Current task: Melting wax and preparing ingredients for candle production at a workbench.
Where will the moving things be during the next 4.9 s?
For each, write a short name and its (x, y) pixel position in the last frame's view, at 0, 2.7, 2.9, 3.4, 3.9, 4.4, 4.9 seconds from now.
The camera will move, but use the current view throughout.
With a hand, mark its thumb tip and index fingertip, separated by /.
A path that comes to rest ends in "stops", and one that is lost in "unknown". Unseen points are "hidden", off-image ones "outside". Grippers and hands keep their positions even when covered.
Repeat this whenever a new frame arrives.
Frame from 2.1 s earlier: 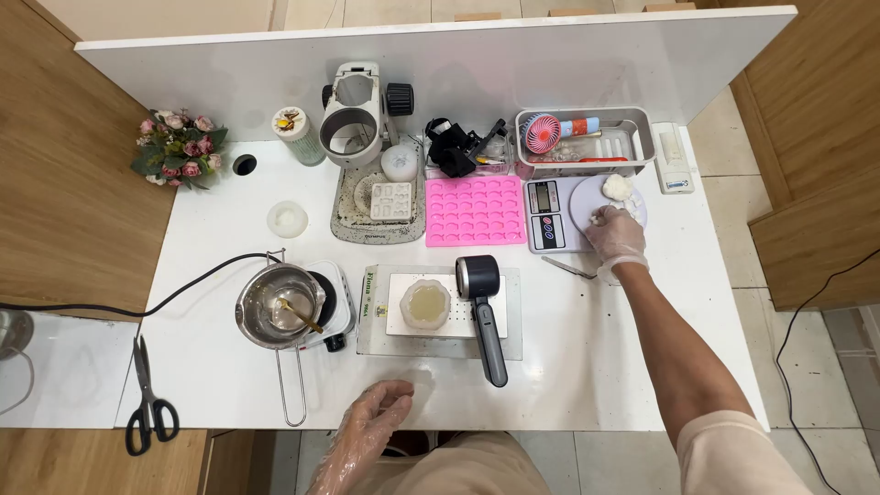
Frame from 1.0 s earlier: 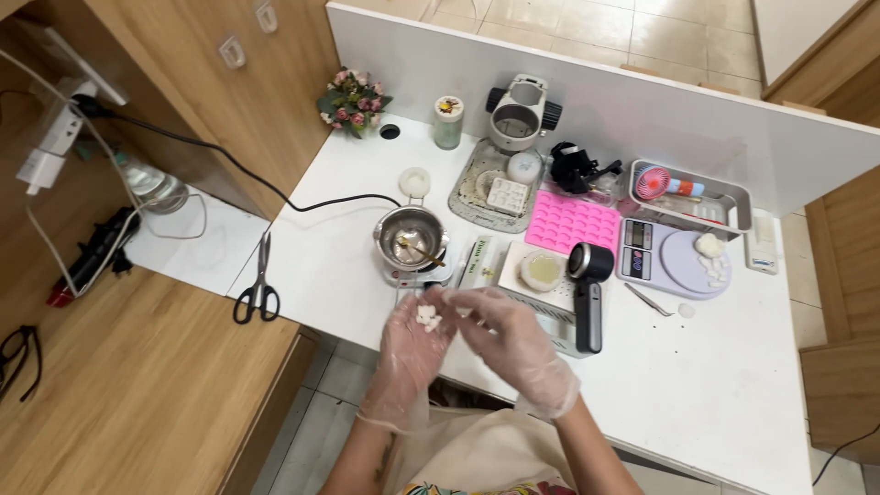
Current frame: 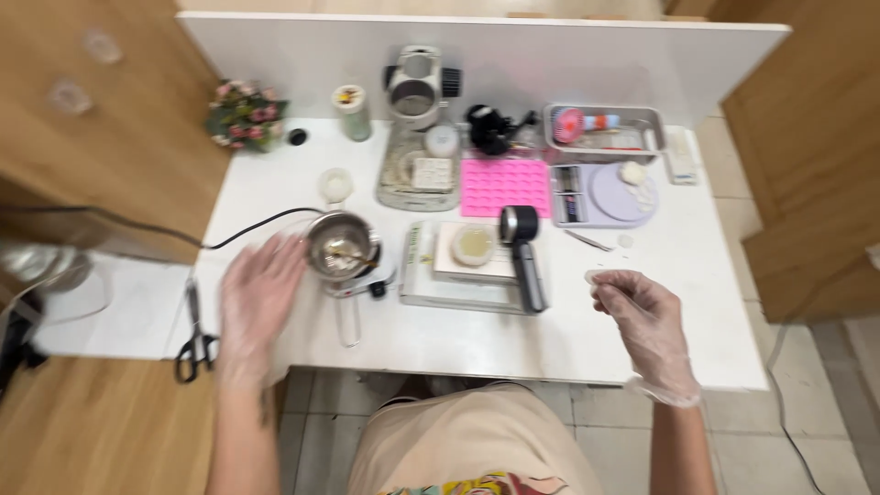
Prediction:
round white wax lump: (633, 173) (632, 142) (608, 132) (415, 285) (327, 257) (341, 246) (352, 238)
left hand: (252, 247)/(284, 236) (191, 336)/(216, 326) (244, 281)/(272, 274) (385, 273)/(424, 255) (338, 257)/(326, 248) (359, 228)/(358, 226) (317, 261)/(311, 254)
right hand: (602, 290)/(595, 279) (616, 151)/(648, 128) (594, 149)/(633, 110) (418, 310)/(413, 242) (471, 327)/(468, 275) (510, 320)/(510, 281) (531, 300)/(533, 264)

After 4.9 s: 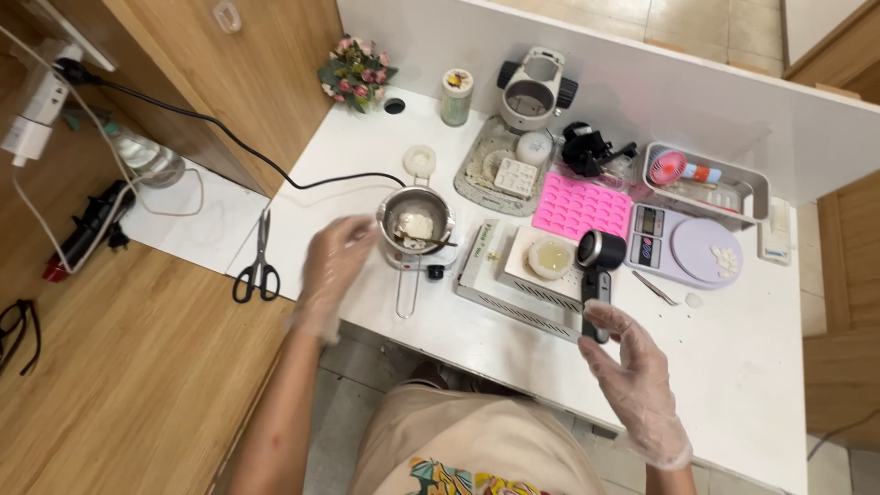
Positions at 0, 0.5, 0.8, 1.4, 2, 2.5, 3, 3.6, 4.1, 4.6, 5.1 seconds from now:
left hand: (383, 236)/(378, 227) (319, 315)/(322, 310) (358, 278)/(360, 269) (392, 279)/(393, 270) (375, 292)/(377, 283) (365, 284)/(366, 278) (394, 249)/(403, 251) (389, 247)/(396, 256) (368, 271)/(369, 270) (407, 287)/(419, 295) (414, 282)/(418, 287)
right hand: (580, 345)/(593, 309) (607, 339)/(622, 310) (606, 339)/(622, 312) (604, 341)/(618, 314) (605, 339)/(625, 311) (595, 337)/(614, 304) (595, 340)/(609, 310) (580, 345)/(591, 310) (560, 343)/(570, 305) (562, 359)/(569, 318) (565, 358)/(574, 320)

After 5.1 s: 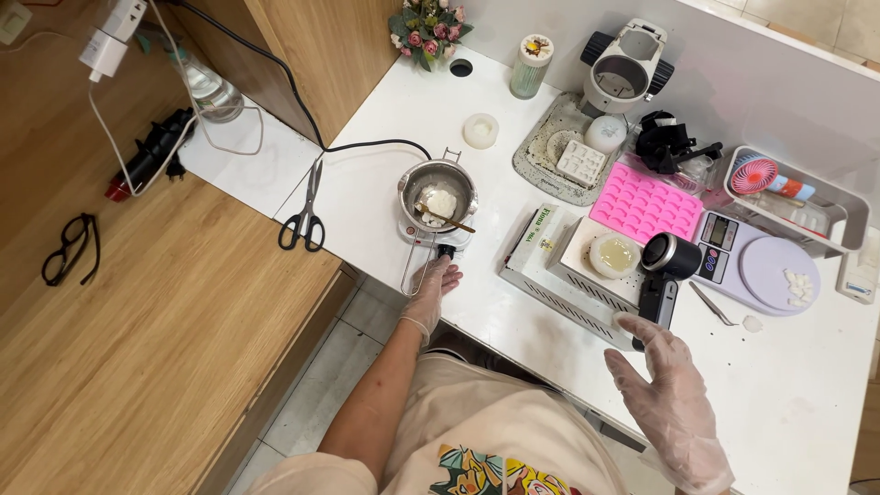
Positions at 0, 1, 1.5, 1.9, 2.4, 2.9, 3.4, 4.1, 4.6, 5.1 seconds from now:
gold stirring spoon: (447, 220) (447, 220) (447, 220) (453, 209) (443, 189) (456, 194) (456, 199) (451, 206) (455, 204) (462, 193)
left hand: (447, 256)/(450, 261) (423, 261)/(432, 269) (372, 256)/(358, 241) (310, 284)/(272, 265) (313, 294)/(275, 274) stops
right hand: (607, 359)/(622, 321) (622, 366)/(639, 329) (523, 306)/(529, 272) (468, 219)/(491, 206) (448, 197)/(450, 197) (475, 207)/(465, 194) (471, 203)/(465, 198) (468, 213)/(460, 206) (471, 211)/(463, 202) (481, 198)/(475, 190)

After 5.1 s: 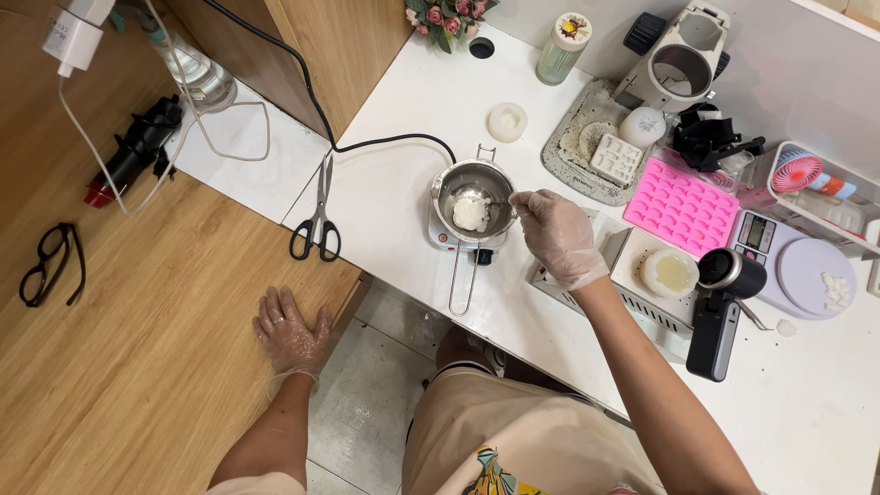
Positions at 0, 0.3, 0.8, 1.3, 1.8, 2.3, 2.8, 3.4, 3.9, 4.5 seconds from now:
gold stirring spoon: (499, 203) (490, 217) (490, 216) (483, 221) (483, 217) (485, 222) (486, 222) (487, 202) (484, 214) (481, 217)
right hand: (521, 211)/(513, 201) (513, 220)/(504, 213) (513, 225)/(502, 216) (503, 231)/(494, 219) (518, 217)/(507, 214) (518, 224)/(506, 222) (522, 225)/(511, 221) (511, 218)/(503, 209) (504, 232)/(498, 215) (504, 238)/(493, 226)

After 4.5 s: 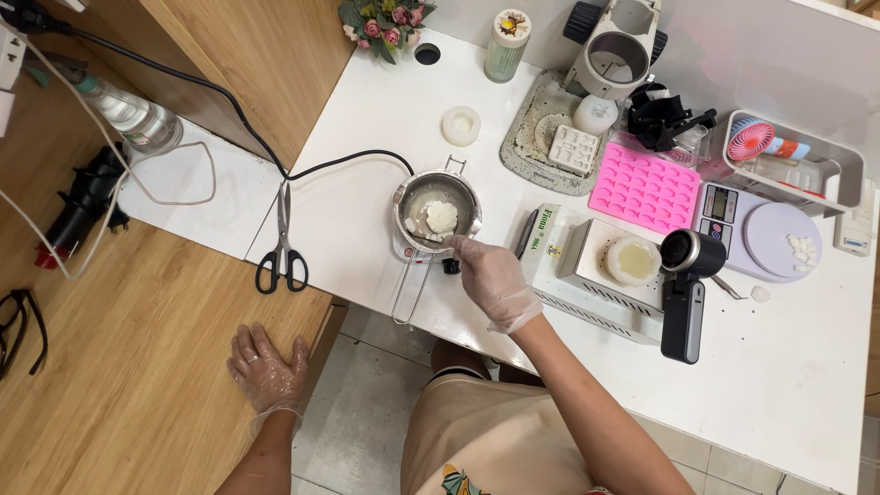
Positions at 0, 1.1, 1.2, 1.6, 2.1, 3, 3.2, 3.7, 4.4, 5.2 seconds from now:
gold stirring spoon: (430, 237) (452, 213) (459, 217) (462, 230) (456, 226) (447, 220) (457, 217) (462, 224) (464, 218) (457, 231)
right hand: (461, 253)/(449, 241) (474, 232)/(468, 219) (483, 230)/(478, 217) (481, 239)/(473, 233) (485, 235)/(480, 227) (470, 224)/(465, 222) (477, 221)/(475, 220) (481, 224)/(476, 221) (481, 210)/(482, 212) (479, 216)/(474, 217)

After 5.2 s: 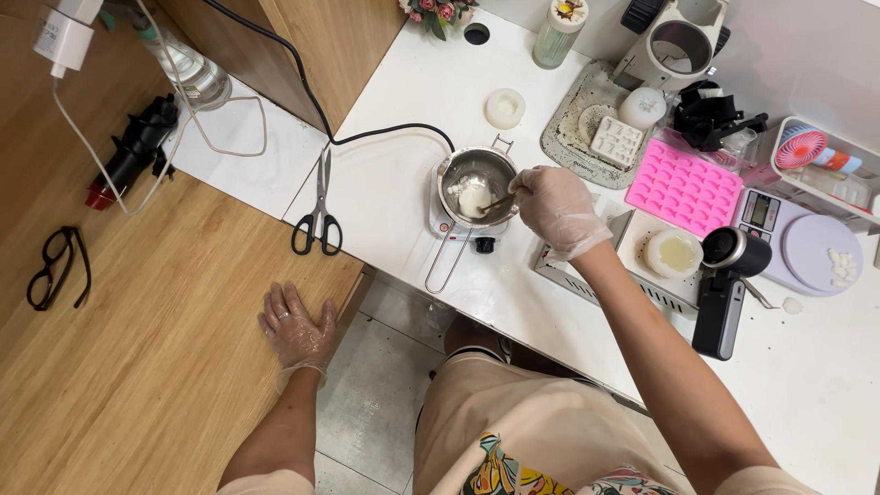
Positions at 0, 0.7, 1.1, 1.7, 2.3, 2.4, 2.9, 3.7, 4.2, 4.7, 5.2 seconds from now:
gold stirring spoon: (496, 203) (505, 195) (481, 186) (484, 201) (489, 203) (482, 197) (488, 203) (483, 191) (501, 174) (494, 150) (474, 162)
right hand: (521, 190)/(515, 191) (532, 185)/(532, 189) (509, 188)/(505, 188) (515, 199)/(513, 206) (519, 198)/(518, 204) (511, 201)/(508, 203) (523, 196)/(522, 203) (516, 195)/(512, 198) (531, 186)/(533, 185) (509, 155)/(507, 158) (493, 152)/(489, 151)

